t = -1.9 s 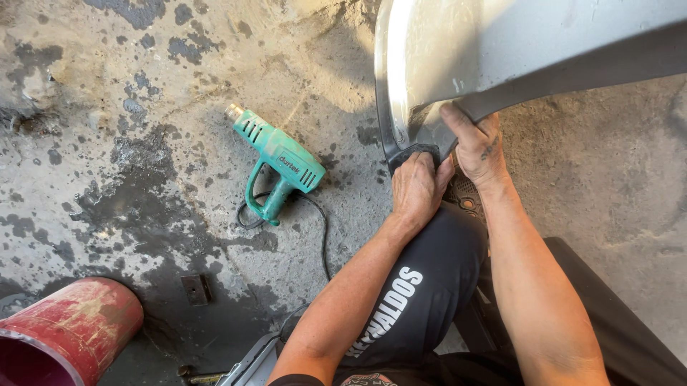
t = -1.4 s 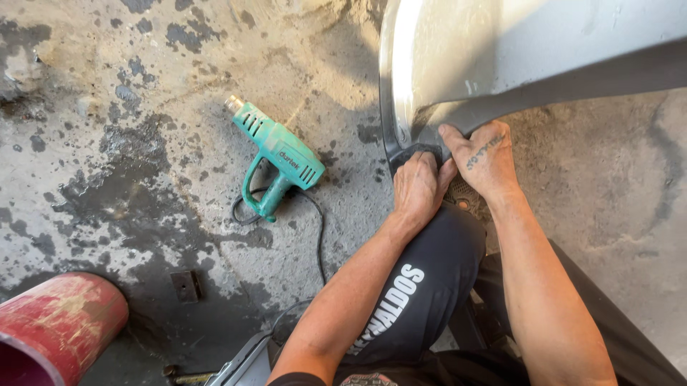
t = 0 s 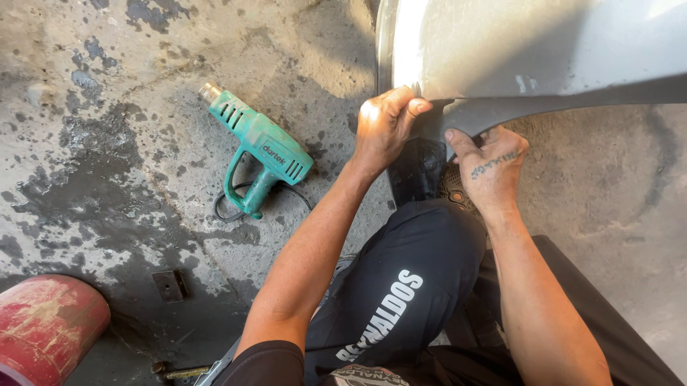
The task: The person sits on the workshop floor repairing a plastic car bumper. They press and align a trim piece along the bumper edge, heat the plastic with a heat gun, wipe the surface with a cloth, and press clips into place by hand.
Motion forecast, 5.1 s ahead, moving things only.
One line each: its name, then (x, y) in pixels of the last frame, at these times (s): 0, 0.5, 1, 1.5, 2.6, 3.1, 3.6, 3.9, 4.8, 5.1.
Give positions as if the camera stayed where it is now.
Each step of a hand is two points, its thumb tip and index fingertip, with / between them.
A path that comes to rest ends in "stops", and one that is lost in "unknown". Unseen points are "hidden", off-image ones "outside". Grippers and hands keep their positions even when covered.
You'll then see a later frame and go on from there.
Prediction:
silver car bumper with black trim: (499, 59) (496, 63) (483, 73) (478, 67) (519, 44) (522, 52) (525, 59) (518, 62) (503, 41) (506, 31)
left hand: (431, 101)/(413, 105) (422, 116)/(414, 126) (442, 141)/(441, 169) (442, 140)/(444, 163) (459, 154)/(442, 145) (454, 154)/(439, 145) (450, 158)/(436, 150) (448, 159)/(435, 149) stops
right hand: (452, 132)/(455, 115) (453, 131)/(454, 126) (457, 130)/(459, 125) (457, 129)/(461, 129) (460, 132)/(460, 138) (504, 86)/(473, 69) (523, 117)/(478, 70) (521, 99)/(480, 57) (497, 78)/(466, 52) (513, 97)/(477, 49)

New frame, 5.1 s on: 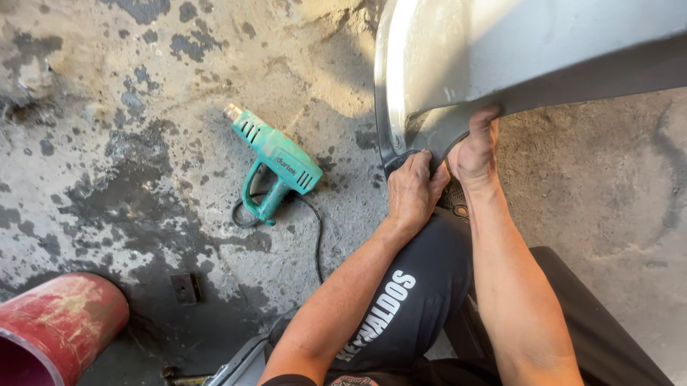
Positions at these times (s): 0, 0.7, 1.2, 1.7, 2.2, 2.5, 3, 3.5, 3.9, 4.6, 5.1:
silver car bumper with black trim: (488, 54) outside outside (510, 20) (499, 44) (486, 58) (471, 65) (467, 72) (459, 75) stops
left hand: (445, 167)/(430, 157) (447, 162)/(432, 158) (447, 160)/(434, 160) (445, 157)/(433, 158) (451, 161)/(436, 159) (439, 168)/(428, 148) (444, 160)/(444, 167) (450, 155)/(447, 172) (448, 157)/(447, 172) (451, 158)/(454, 166) (450, 158)/(450, 171)
right hand: (492, 108)/(464, 70) (473, 114)/(455, 87) (516, 74)/(522, 95) (557, 66)/(604, 44) (451, 124)/(450, 134) (454, 129)/(454, 131) (457, 127)/(457, 128) (460, 126)/(458, 125) stops

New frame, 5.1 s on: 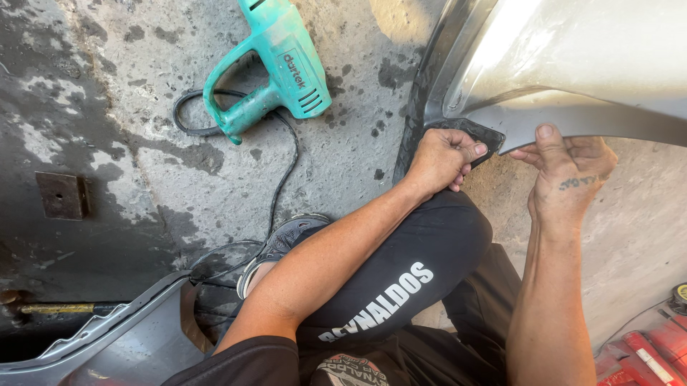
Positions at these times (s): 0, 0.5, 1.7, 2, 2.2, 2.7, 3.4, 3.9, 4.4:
silver car bumper with black trim: (558, 64) (558, 67) hidden hidden (622, 30) (617, 50) (579, 59) (566, 60) (579, 59)
left hand: (485, 146)/(477, 158) (489, 143)/(476, 157) (306, 137)/(302, 122) outside outside outside outside outside outside

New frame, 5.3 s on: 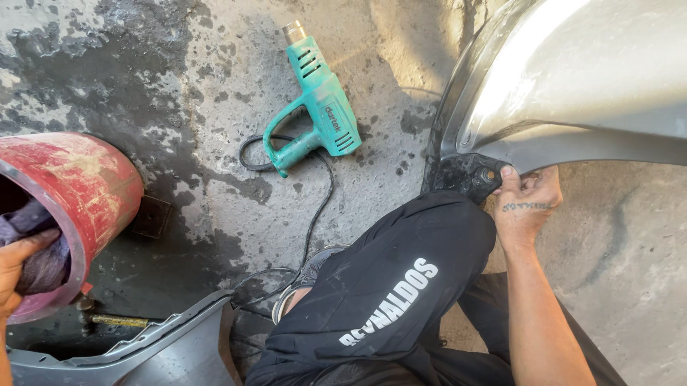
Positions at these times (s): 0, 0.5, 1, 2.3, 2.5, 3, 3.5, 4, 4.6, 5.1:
silver car bumper with black trim: (569, 86) (587, 96) (633, 85) (595, 101) (604, 102) (574, 60) outside (624, 24) outside (593, 79)
purple cloth: (38, 249) (40, 255) (619, 156) (519, 149) (504, 145) outside (537, 84) (611, 61) outside (394, 125)
left hand: (56, 229)/(67, 223) (85, 194)/(72, 177) (557, 185)/(600, 165) (498, 163)/(527, 140) (488, 159)/(508, 135) outside (500, 127)/(496, 105) (505, 156)/(499, 134) (656, 155)/(678, 131) (307, 61)/(295, 30)
right hand: (508, 167)/(526, 155) (507, 171)/(522, 162) (498, 172)/(519, 158) (505, 174)/(517, 165) (499, 176)/(509, 174) (488, 194)/(502, 187) (504, 184)/(526, 172) (515, 181)/(540, 172) (490, 175)/(502, 177) (487, 172)/(502, 173)

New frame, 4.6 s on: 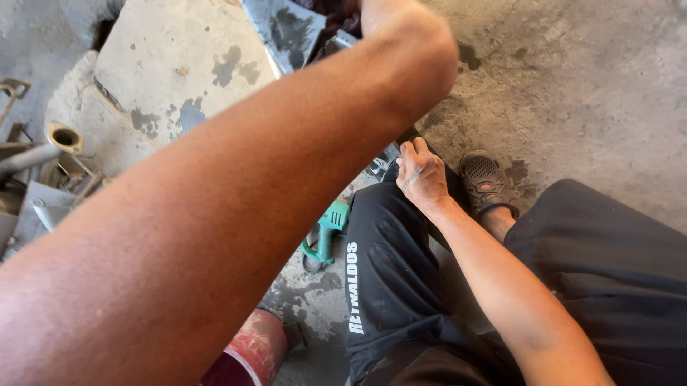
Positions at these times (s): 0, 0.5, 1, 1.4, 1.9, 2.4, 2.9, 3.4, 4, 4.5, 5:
silver car bumper with black trim: (301, 38) (385, 56) (391, 76) (389, 73) (380, 88) (370, 90) (369, 98) (372, 94) (372, 94) (367, 86) (375, 82)
purple cloth: (338, 15) (280, 201) (241, 327) outside (224, 385) (232, 367) hidden hidden hidden hidden hidden
left hand: (426, 63)/(421, 40) (247, 213)/(237, 207) (176, 327)/(163, 326) outside (208, 330)/(196, 316) (397, 169)/(387, 163) (413, 164)/(407, 160) (416, 158)/(411, 163) (413, 160)/(409, 159) stops
right hand: (400, 158)/(404, 152) (406, 154)/(412, 146) (408, 154)/(414, 148) (402, 154)/(407, 149) (404, 141)/(411, 146) (394, 130)/(405, 133) (395, 126)/(402, 127) (401, 123)/(407, 125) (408, 129)/(407, 128) (407, 134)/(405, 131) (413, 141)/(408, 125)

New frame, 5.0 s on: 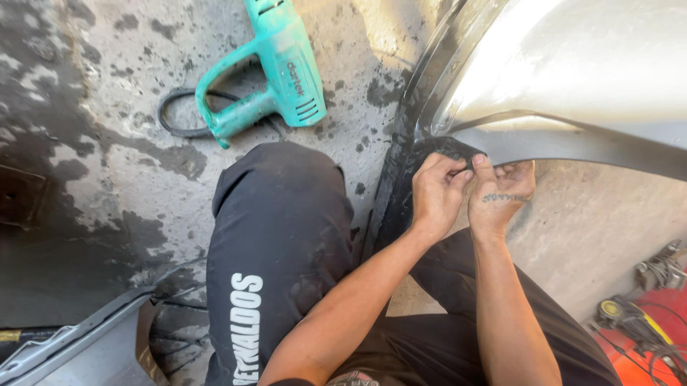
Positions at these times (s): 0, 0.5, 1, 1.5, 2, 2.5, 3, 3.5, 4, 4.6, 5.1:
silver car bumper with black trim: (553, 80) (556, 94) (557, 89) (555, 105) (563, 122) (563, 125) outside outside outside (565, 114) (550, 104)
left hand: (467, 173)/(461, 163) (444, 154)/(392, 115) (452, 164)/(398, 115) (461, 185)/(455, 169) (450, 191)/(447, 180) (441, 185)/(432, 152) (435, 191)/(432, 154) (436, 188)/(435, 162) (449, 186)/(443, 161) (467, 187)/(448, 156) (469, 180)/(453, 151)
right hand: (479, 156)/(501, 144) (484, 153)/(492, 146) (488, 145)/(478, 152) (480, 151)/(474, 148) (480, 151)/(461, 155) (481, 157)/(458, 160) (485, 165)/(462, 153) (482, 163)/(461, 156) (481, 164)/(460, 160) (487, 165)/(474, 158) (490, 157)/(489, 158)

